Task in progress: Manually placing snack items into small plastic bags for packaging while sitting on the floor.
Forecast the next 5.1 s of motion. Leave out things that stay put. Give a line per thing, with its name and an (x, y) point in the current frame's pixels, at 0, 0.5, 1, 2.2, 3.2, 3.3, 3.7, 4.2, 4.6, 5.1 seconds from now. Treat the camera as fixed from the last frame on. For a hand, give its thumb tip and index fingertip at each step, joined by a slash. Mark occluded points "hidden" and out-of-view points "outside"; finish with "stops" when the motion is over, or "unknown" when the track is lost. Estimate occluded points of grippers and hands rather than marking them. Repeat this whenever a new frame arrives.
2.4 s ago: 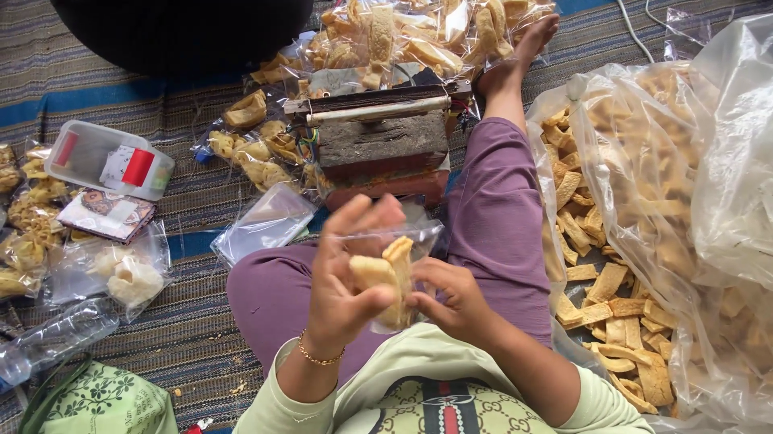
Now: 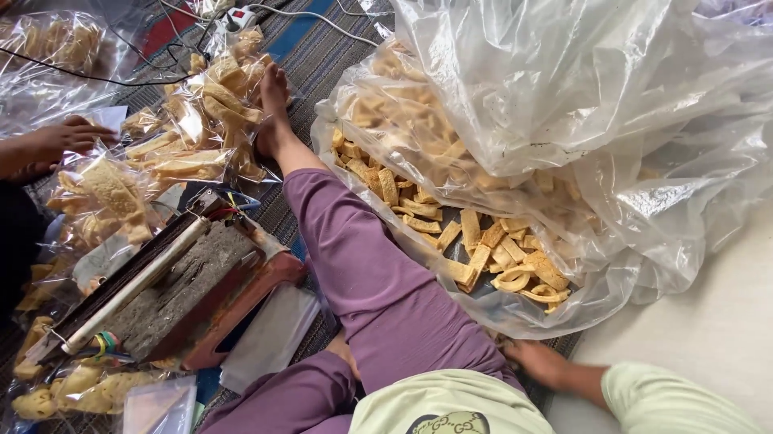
small clear plastic bag: hidden (250, 318) (247, 302) (249, 332) (236, 366) (234, 363) (274, 385) (259, 375) (268, 377) (272, 368)
handful of yellow cracker strips: hidden hidden (441, 190) (413, 197) (298, 261) (290, 278) (273, 346) (262, 327) (261, 333) (262, 321)
left hand: (94, 151)/(125, 120) (290, 317)/(265, 303) (224, 346)/(225, 324) (230, 344)/(219, 322) (219, 368)/(217, 356) (231, 364)/(227, 356) (257, 359)/(262, 349) (251, 363)/(234, 332) (250, 363)/(233, 329) (238, 360)/(236, 334)
right hand: (512, 356)/(500, 354) (472, 229)/(464, 232) (442, 199)/(439, 180) (408, 212)/(404, 187) (294, 267)/(290, 234) (289, 297)/(280, 256) (276, 374)/(259, 337) (278, 364)/(237, 314) (264, 363)/(243, 325) (251, 306)/(246, 296)

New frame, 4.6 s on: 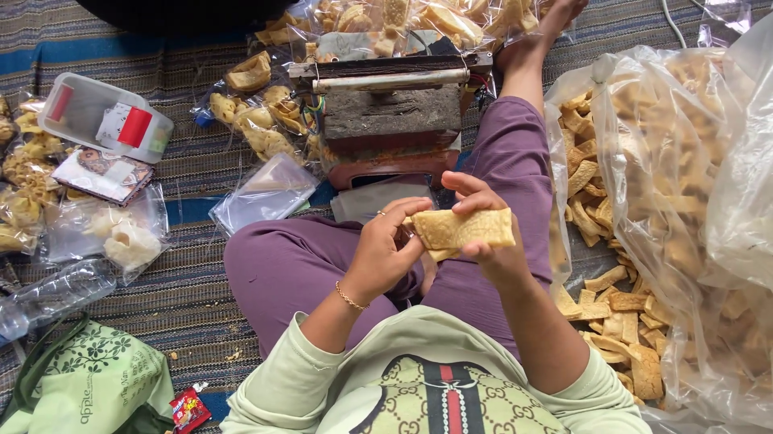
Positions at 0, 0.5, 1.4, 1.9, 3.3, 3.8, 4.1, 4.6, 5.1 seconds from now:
small clear plastic bag: (423, 265) (422, 260) (401, 257) (419, 256) (412, 236) (405, 150) (401, 143) (396, 149) (397, 216)
handful of yellow cracker strips: (459, 231) (455, 222) (403, 253) (419, 253) (410, 242) (405, 159) (400, 152) (395, 158) (390, 225)
left hand: (416, 242)/(432, 207) (404, 230)/(422, 212) (398, 217)/(398, 160) (430, 263)/(428, 216) (382, 219)/(386, 213) (379, 121)/(381, 123) (366, 95)/(366, 98) (365, 100)/(366, 100) (357, 191)/(359, 190)
right hand: (465, 258)/(454, 213) (482, 206)/(458, 192) (405, 255)/(414, 209) (442, 224)/(433, 210) (455, 227)/(451, 225) (443, 108)/(439, 103) (432, 88)/(433, 93) (432, 95)/(432, 94) (460, 181)/(451, 189)

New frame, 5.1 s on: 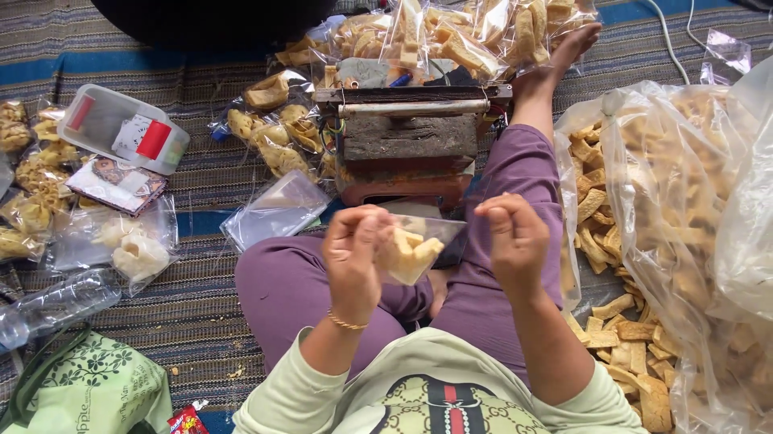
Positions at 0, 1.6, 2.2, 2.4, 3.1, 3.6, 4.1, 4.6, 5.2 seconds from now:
small clear plastic bag: hidden hidden (386, 219) (381, 222) (459, 294) (491, 284) (441, 268) (474, 307) (431, 294)
handful of curved yellow cracker strips: hidden hidden hidden hidden hidden (610, 249) (604, 265) (600, 252) (470, 260)
left hand: (378, 219)/(380, 218) outside (354, 308)/(339, 274) (374, 288)/(373, 266) (453, 294)/(442, 291) (470, 284)/(495, 274) (426, 268)/(436, 236) (466, 288)/(478, 294) (435, 275)/(444, 259)
right hand: (480, 213)/(470, 220) (381, 226)/(384, 210) (389, 229)/(384, 210) (391, 248)/(392, 236) (559, 252)/(563, 237) (595, 265)/(597, 250) (599, 281)/(615, 264) (595, 260)/(614, 250) (463, 280)/(464, 250)

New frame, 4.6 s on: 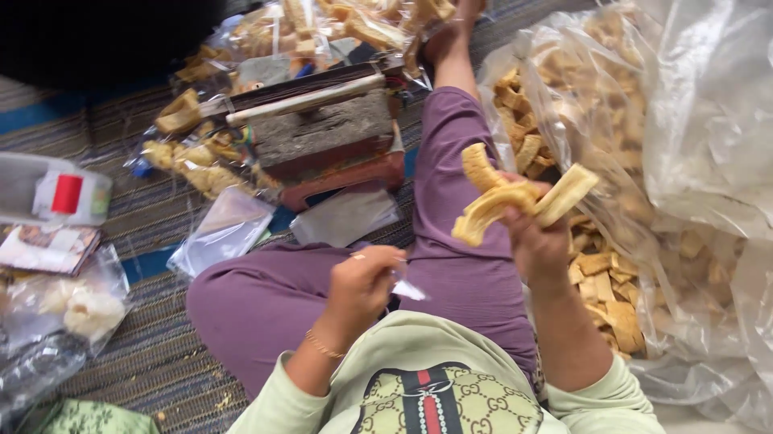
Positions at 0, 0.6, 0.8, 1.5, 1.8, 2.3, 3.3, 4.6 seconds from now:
small clear plastic bag: (405, 283) (367, 281) (361, 270) (368, 281) (368, 270) (370, 266) (349, 259) (395, 250)
handful of curved yellow cracker strips: (513, 197) (389, 239) (412, 257) (383, 258) (389, 246) (388, 252) (370, 248) (397, 242)
left hand: (395, 267)/(403, 270) (366, 262)/(371, 243) (355, 247)/(356, 233) (363, 274)/(367, 226) (365, 258)/(371, 230) (359, 255)/(376, 230) (351, 258)/(371, 224) (396, 291)/(394, 234)
right hand: (510, 206)/(525, 191) (382, 261)/(372, 232) (427, 289)/(413, 280) (407, 271)/(396, 264) (405, 269)/(392, 235) (392, 259)/(381, 251) (410, 286)/(408, 265) (420, 206)/(420, 197)

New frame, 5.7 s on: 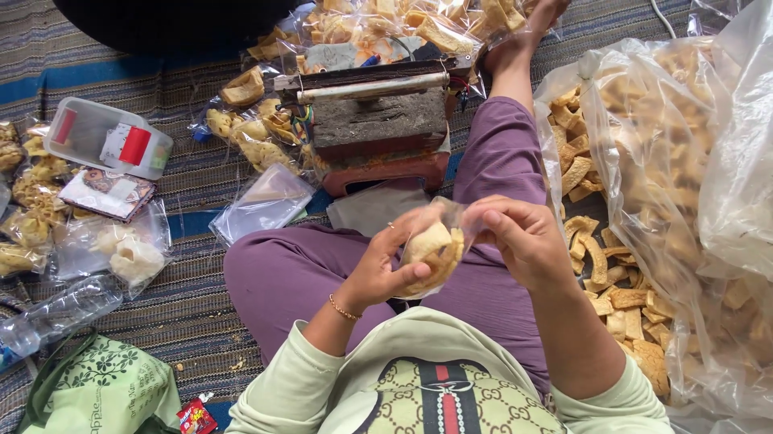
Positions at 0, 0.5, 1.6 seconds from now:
small clear plastic bag: (431, 250) (421, 228) (393, 144)
handful of curved yellow cracker strips: (431, 253) (419, 227) (392, 149)
left hand: (434, 276)/(441, 216) (392, 224)/(392, 230) (356, 95)/(358, 98)
right hand: (491, 214)/(472, 217) (469, 231)/(472, 230) (423, 87)/(425, 92)

